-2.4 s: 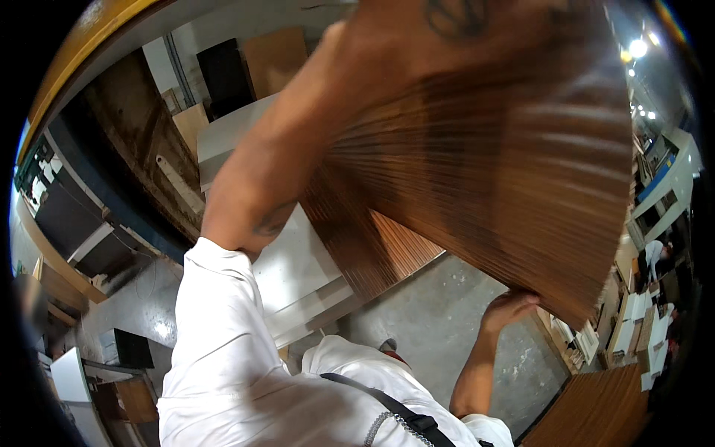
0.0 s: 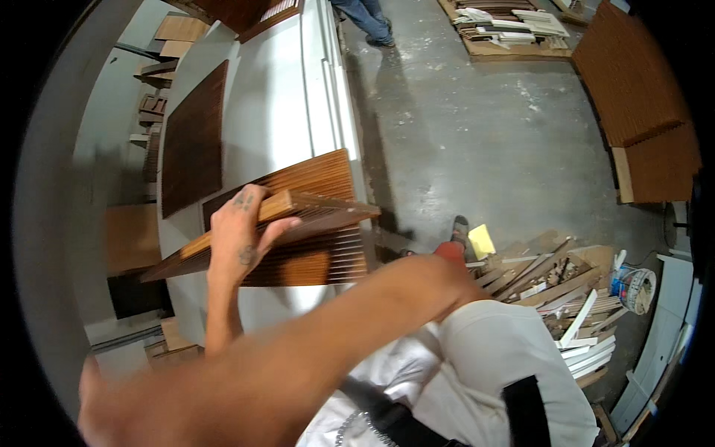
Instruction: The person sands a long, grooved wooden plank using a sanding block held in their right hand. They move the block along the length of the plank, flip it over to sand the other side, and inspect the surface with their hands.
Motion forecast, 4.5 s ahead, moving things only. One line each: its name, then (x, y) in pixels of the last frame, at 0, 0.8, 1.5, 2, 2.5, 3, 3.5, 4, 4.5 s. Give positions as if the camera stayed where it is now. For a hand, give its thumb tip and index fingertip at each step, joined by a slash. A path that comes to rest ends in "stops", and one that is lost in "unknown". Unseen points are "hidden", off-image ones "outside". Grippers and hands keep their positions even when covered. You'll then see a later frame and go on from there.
left hand: (301, 218)/(270, 196) (305, 227)/(269, 213) (301, 233)/(270, 215) (304, 244)/(268, 219) (300, 252)/(275, 233) (300, 255)/(277, 237) (300, 262)/(277, 245) (301, 255)/(278, 241) (306, 259)/(281, 242)
right hand: (159, 423)/(134, 391) (311, 215)/(286, 201) (302, 225)/(284, 207) (331, 220)/(307, 211) (308, 233)/(296, 230) (310, 244)/(299, 236) (326, 239)/(305, 235) (331, 243)/(325, 227) (330, 236)/(333, 224)

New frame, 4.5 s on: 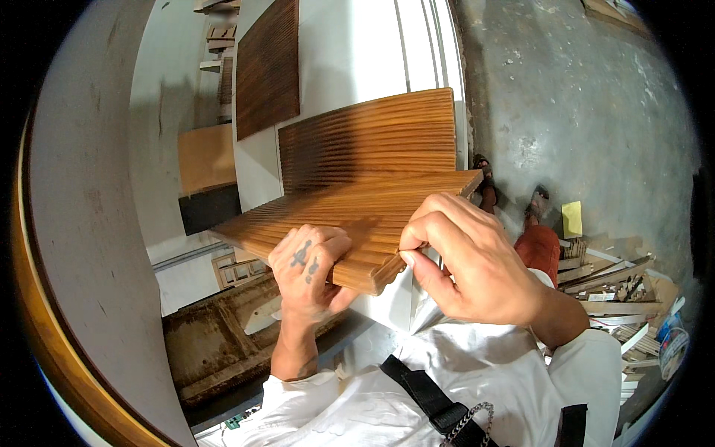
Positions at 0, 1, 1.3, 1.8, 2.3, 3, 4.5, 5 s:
grooved brown wooden panel: (352, 218) (327, 243) (329, 260) (320, 255) (345, 244) (335, 241) (337, 237) (346, 235)
left hand: (376, 272)/(345, 244) (364, 283)/(342, 265) (367, 291)/(346, 265) (378, 311)/(352, 284) (373, 297)/(338, 268) (368, 279)/(331, 255) (371, 276)/(327, 244) (367, 277)/(323, 243)
right hand: (412, 254)/(419, 245) (391, 279)/(401, 270) (392, 290)/(403, 280) (448, 332)/(455, 321) (420, 281)/(415, 254) (384, 249)/(372, 242) (381, 240)/(375, 228) (396, 232)/(376, 223)

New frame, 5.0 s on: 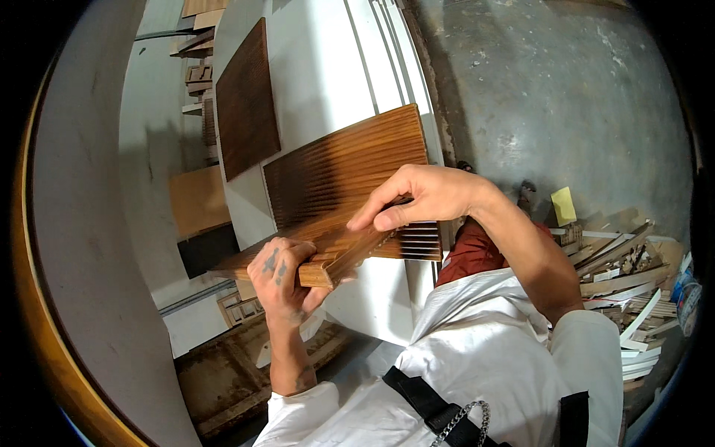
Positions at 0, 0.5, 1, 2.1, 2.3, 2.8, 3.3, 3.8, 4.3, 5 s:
grooved brown wooden panel: (330, 240) (334, 226) stops
left hand: (356, 280)/(309, 251) (350, 282)/(312, 258) (346, 273)/(314, 259) (341, 273)/(312, 257) (341, 272)/(311, 257) (341, 272)/(313, 258) (342, 272)/(313, 260) (341, 274)/(315, 263) (343, 276)/(315, 264) (336, 272)/(312, 260)
right hand: (377, 230)/(358, 226) (378, 278)/(360, 251) (377, 270)/(368, 254) (369, 277)/(373, 253) (367, 278)/(370, 257) (371, 278)/(373, 253) (370, 259)/(373, 244) (387, 256)/(387, 242) (419, 227)/(425, 217) (373, 275)/(373, 254)

